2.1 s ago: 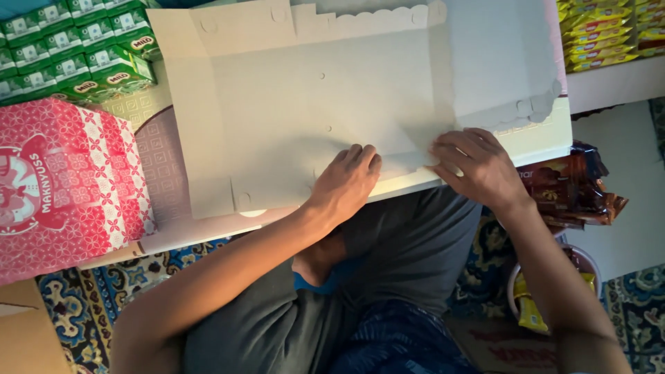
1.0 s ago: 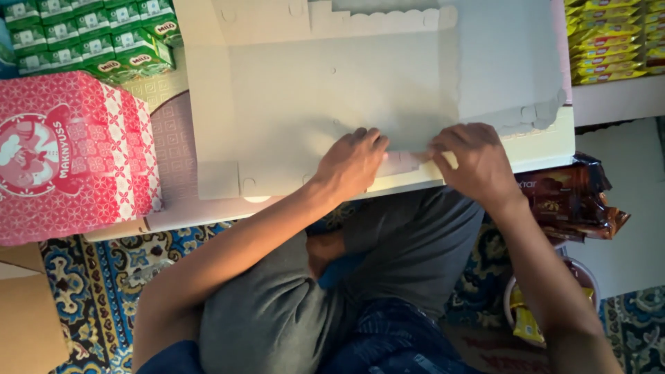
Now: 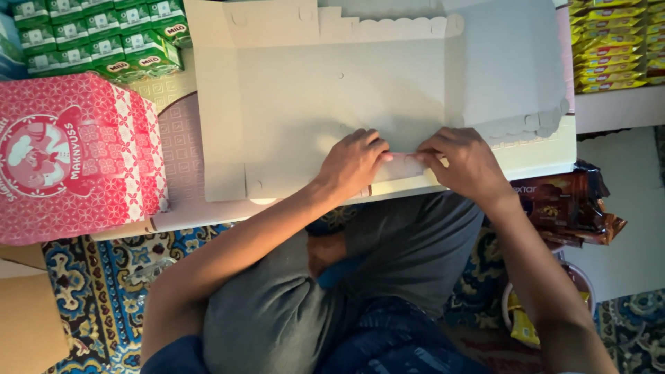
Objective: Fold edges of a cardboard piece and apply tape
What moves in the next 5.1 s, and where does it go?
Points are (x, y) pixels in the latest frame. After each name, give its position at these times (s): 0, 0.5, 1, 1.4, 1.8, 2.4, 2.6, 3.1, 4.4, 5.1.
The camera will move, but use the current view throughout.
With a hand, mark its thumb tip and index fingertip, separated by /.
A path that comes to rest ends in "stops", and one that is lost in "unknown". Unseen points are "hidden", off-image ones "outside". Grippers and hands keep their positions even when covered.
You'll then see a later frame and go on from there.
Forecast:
left hand: (387, 157)/(383, 153) (384, 160)/(384, 153) (385, 172)/(385, 144) (373, 188)/(372, 115) (372, 186)/(372, 116) (376, 184)/(374, 112) (375, 183)/(373, 113) (371, 185)/(373, 115) (373, 168)/(374, 115) (372, 160)/(373, 115)
right hand: (420, 156)/(421, 152) (419, 159)/(421, 151) (416, 158)/(419, 153) (381, 164)/(384, 157) (372, 168)/(374, 160) (423, 167)/(431, 157) (439, 160)/(436, 155) (438, 157)/(437, 153) (440, 174)/(451, 162) (437, 154)/(441, 147)

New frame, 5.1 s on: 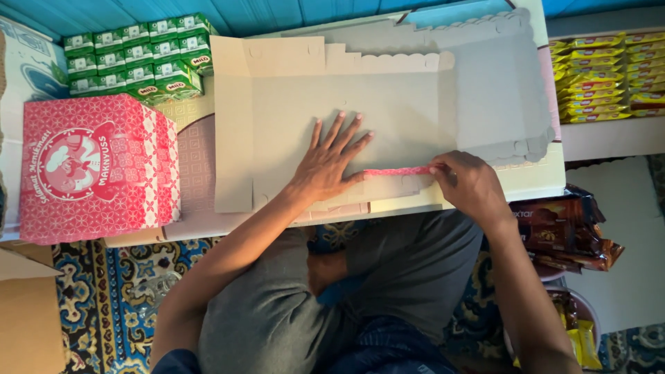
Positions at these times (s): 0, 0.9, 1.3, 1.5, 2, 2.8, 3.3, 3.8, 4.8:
left hand: (370, 176)/(372, 136) (372, 177)/(373, 135) (373, 184)/(372, 135) (373, 195)/(372, 135) (373, 203)/(370, 136) (372, 202)/(370, 137) (374, 189)/(371, 136) (372, 187)/(373, 136) (374, 180)/(373, 136)
right hand: (432, 172)/(435, 166) (407, 178)/(410, 171) (395, 181)/(400, 170) (390, 178)/(394, 171) (370, 177)/(373, 172) (379, 183)/(382, 174) (400, 185)/(404, 174) (415, 186)/(418, 175) (427, 171)/(431, 169)

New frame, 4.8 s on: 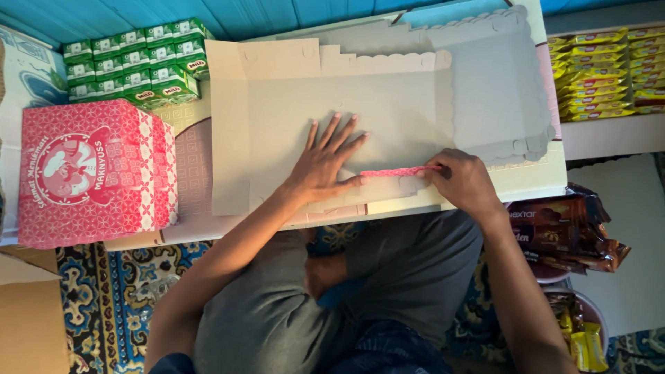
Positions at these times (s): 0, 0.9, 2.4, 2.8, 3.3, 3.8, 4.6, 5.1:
die-cut cardboard box blank with pink printed underside: (334, 127) (334, 126) (331, 126) (330, 125) (330, 126) (332, 127) (360, 115) (361, 116)
left hand: (370, 182)/(368, 137) (386, 188)/(388, 182) (385, 187)/(386, 178) (381, 176)/(382, 176) (378, 173)/(374, 168) (378, 172)/(373, 164) (376, 195)/(371, 152) (375, 197)/(372, 157)
right hand: (424, 172)/(428, 169) (443, 190)/(449, 188) (426, 214)/(428, 194) (420, 182)/(421, 168) (424, 170)/(423, 165) (401, 177)/(402, 163) (439, 155)/(440, 147) (412, 169)/(412, 156)

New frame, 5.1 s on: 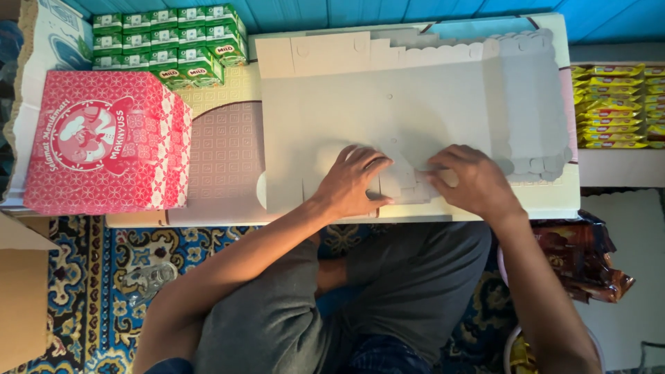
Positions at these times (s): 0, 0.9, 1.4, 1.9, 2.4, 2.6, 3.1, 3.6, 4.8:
left hand: (390, 202)/(391, 162) (390, 181)/(383, 173) (391, 173)/(384, 163) (389, 197)/(375, 131) (386, 203)/(377, 132) (386, 202)/(375, 132) (387, 200)/(376, 131) (387, 201)/(376, 132) (382, 172)/(376, 132)
right hand: (430, 178)/(431, 165) (421, 174)/(419, 169) (400, 177)/(402, 169) (392, 176)/(396, 169) (382, 173)/(383, 168) (382, 176)/(385, 171) (396, 177)/(397, 167) (401, 173)/(405, 163) (400, 164)/(405, 158)

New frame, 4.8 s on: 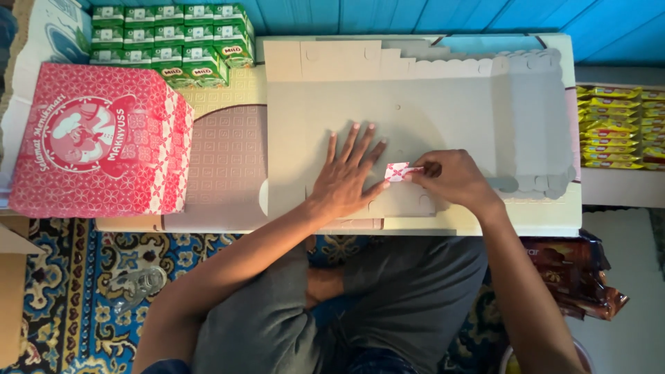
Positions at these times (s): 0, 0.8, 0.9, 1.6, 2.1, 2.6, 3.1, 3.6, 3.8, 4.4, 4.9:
right hand: (408, 176)/(412, 169) (399, 180)/(394, 169) (394, 184)/(392, 175) (389, 181)/(387, 175) (416, 180)/(413, 175) (414, 180)/(415, 177) (389, 181)/(384, 173) (410, 180)/(403, 172) (413, 177)/(407, 169) (411, 182)/(413, 173) (414, 176)/(413, 169)

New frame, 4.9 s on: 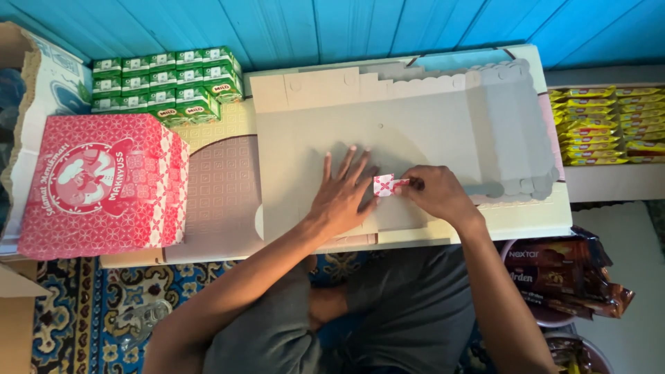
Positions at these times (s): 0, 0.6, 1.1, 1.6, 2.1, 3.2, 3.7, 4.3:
left hand: (379, 201)/(376, 171) (392, 195)/(398, 185) (389, 187)/(392, 180) (387, 184)/(391, 182) (384, 195)/(400, 167) (332, 251)/(330, 202) (318, 252)/(316, 208) (315, 245)/(311, 204)
right hand: (402, 191)/(401, 184) (404, 193)/(403, 184) (401, 192)/(400, 184) (399, 195)/(398, 182) (400, 193)/(399, 181) (405, 202)/(406, 188) (399, 214)/(395, 199) (368, 241)/(367, 202)

